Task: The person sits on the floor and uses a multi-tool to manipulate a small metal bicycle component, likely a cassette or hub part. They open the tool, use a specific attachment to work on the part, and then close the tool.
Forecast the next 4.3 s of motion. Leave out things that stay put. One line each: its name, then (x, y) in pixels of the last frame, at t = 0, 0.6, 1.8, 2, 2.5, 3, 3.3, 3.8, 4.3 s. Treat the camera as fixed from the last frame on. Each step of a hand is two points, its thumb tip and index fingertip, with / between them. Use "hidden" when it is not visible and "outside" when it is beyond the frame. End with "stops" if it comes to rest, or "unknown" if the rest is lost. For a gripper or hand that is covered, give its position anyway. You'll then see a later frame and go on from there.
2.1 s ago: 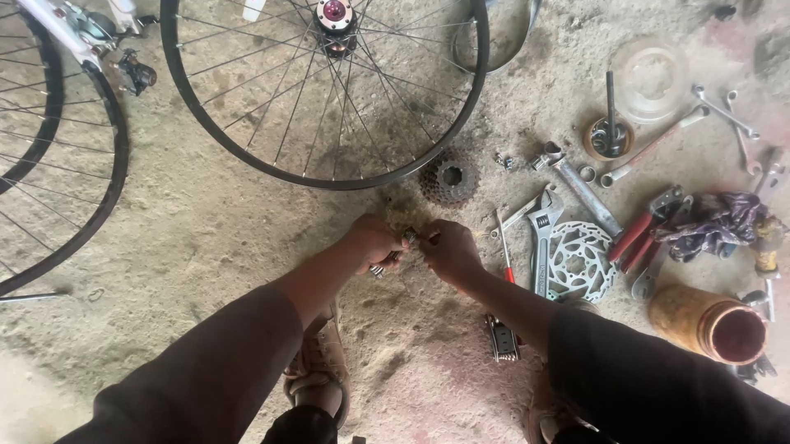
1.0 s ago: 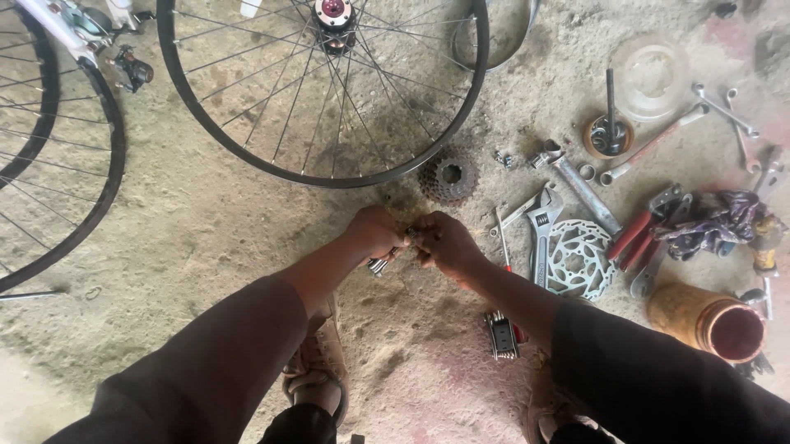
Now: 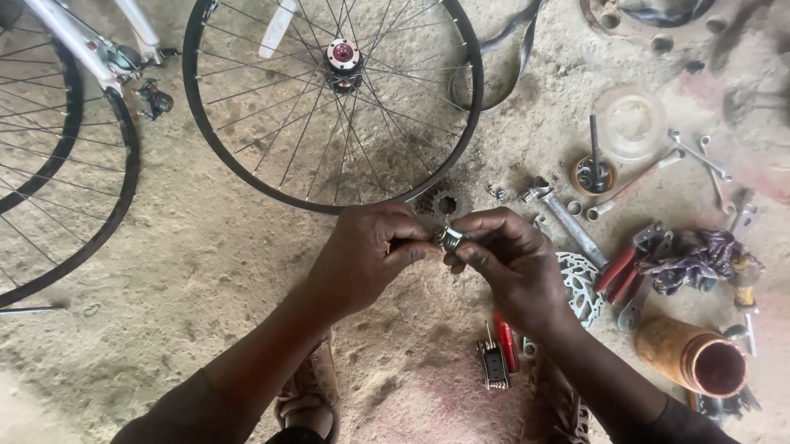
folding metal multi-tool: (449, 238) (451, 237) (461, 231) (457, 230) (462, 231) (469, 224) (471, 221) (464, 222) (471, 221)
left hand: (433, 243)/(432, 249) (436, 256)/(435, 259) (448, 237)/(443, 246) (449, 236)/(446, 245) (452, 239)/(447, 248) (465, 232)/(458, 241) (460, 235)/(457, 245) (455, 238)/(455, 236) (458, 237)/(461, 238)
right hand: (458, 249)/(455, 225) (466, 248)/(460, 220) (453, 257)/(458, 220) (469, 250)/(462, 216) (484, 240)/(465, 216) (462, 244)/(461, 219) (469, 238)/(467, 212) (486, 230)/(471, 207) (489, 238)/(473, 197)

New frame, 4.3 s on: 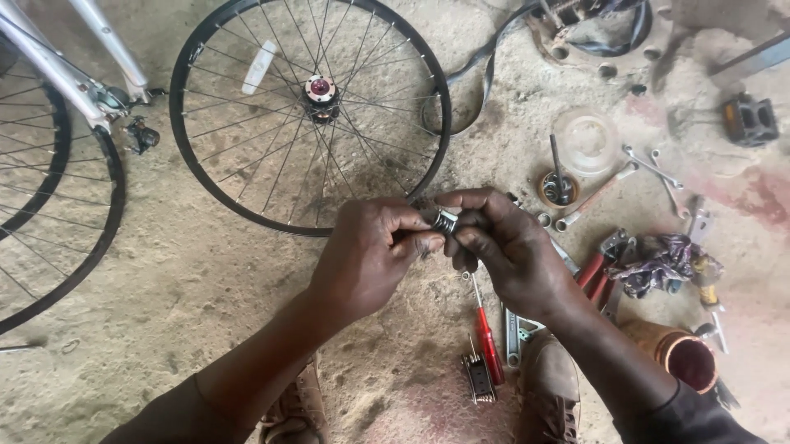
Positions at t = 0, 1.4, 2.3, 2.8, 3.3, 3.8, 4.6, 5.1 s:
folding metal multi-tool: (444, 223) (441, 267) (433, 278) (435, 275) (437, 276) (444, 284) (428, 310) (427, 314)
left hand: (433, 238)/(436, 238) (421, 287)/(404, 257) (420, 292)/(420, 292) (409, 286)/(411, 287) (414, 289)/(426, 298) (410, 284)/(423, 290) (410, 316)/(418, 319) (414, 319)/(423, 318)
right hand: (461, 238)/(445, 202) (467, 277)/(440, 247) (430, 299)/(426, 270) (432, 290)/(428, 265) (439, 290)/(437, 256) (455, 301)/(436, 261) (433, 322)/(424, 297) (434, 322)/(428, 301)

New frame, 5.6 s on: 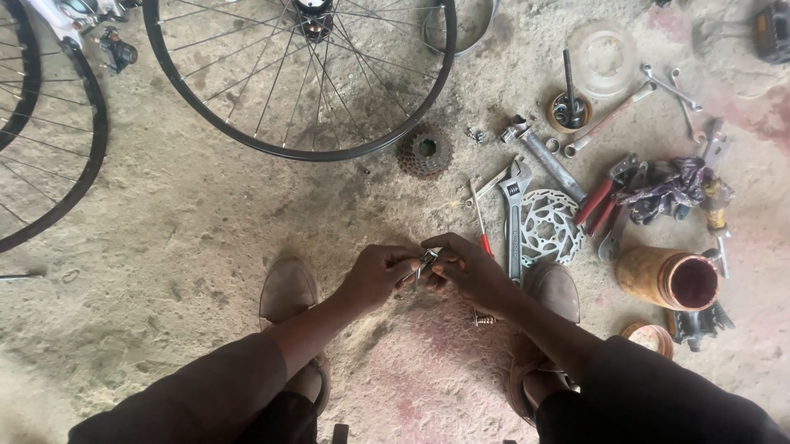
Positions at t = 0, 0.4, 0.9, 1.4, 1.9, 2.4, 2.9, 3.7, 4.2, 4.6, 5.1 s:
left hand: (415, 266)/(424, 259) (416, 266)/(425, 256) (417, 272)/(427, 262) (414, 272)/(423, 264) (411, 267)/(420, 257) (413, 265)/(425, 259) (414, 262)/(426, 258) (377, 263)/(379, 260) (386, 256)/(387, 246) (424, 260)/(426, 254) (428, 256)/(426, 255)

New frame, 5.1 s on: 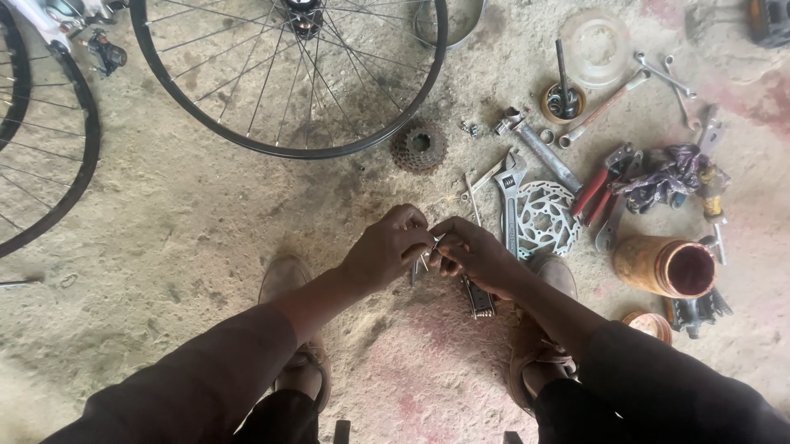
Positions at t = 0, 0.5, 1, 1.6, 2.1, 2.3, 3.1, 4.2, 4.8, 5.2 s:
left hand: (424, 248)/(423, 246) (424, 243)/(425, 244) (425, 244)/(427, 242) (416, 237)/(419, 231) (398, 262)/(400, 260) (400, 275)/(408, 266) (409, 276)/(411, 270) (399, 253)/(403, 249) (398, 252)/(403, 246) (409, 252)/(414, 246)

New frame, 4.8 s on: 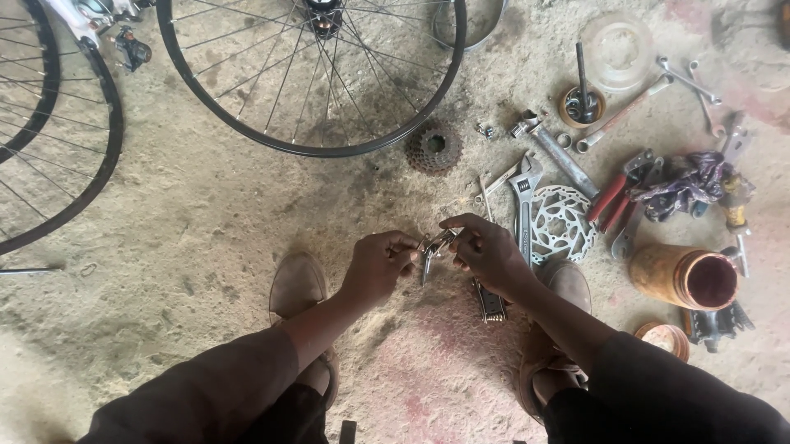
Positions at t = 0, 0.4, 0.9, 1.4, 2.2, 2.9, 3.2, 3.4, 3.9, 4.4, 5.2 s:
left hand: (412, 255)/(417, 249) (422, 255)/(428, 249) (425, 258)/(433, 252) (426, 255)/(432, 249) (426, 248)/(432, 241) (424, 248)/(431, 242) (426, 248)/(433, 241) (427, 251)/(434, 244) (402, 234)/(409, 231) (380, 252)/(380, 248) (377, 241)/(385, 240)

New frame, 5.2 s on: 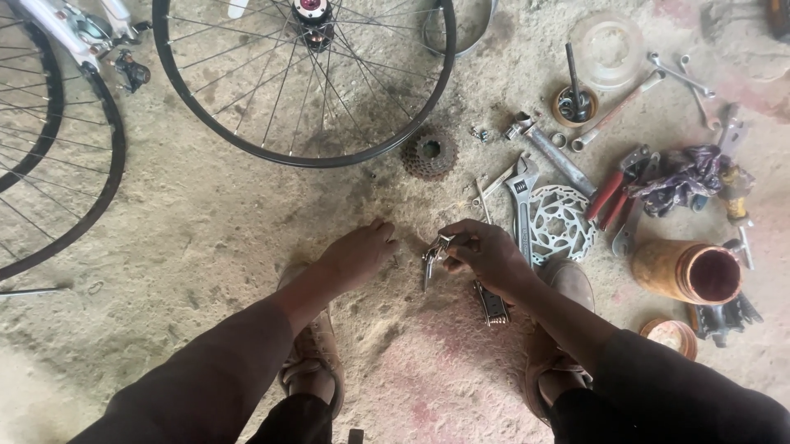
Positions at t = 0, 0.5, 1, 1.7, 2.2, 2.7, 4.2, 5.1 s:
left hand: (375, 249)/(384, 248) (367, 256)/(369, 252) (369, 256)/(377, 242) (397, 267)/(397, 265) (415, 271)/(419, 269) (418, 270)/(419, 269) (425, 262)/(429, 264) (422, 258)/(425, 254)

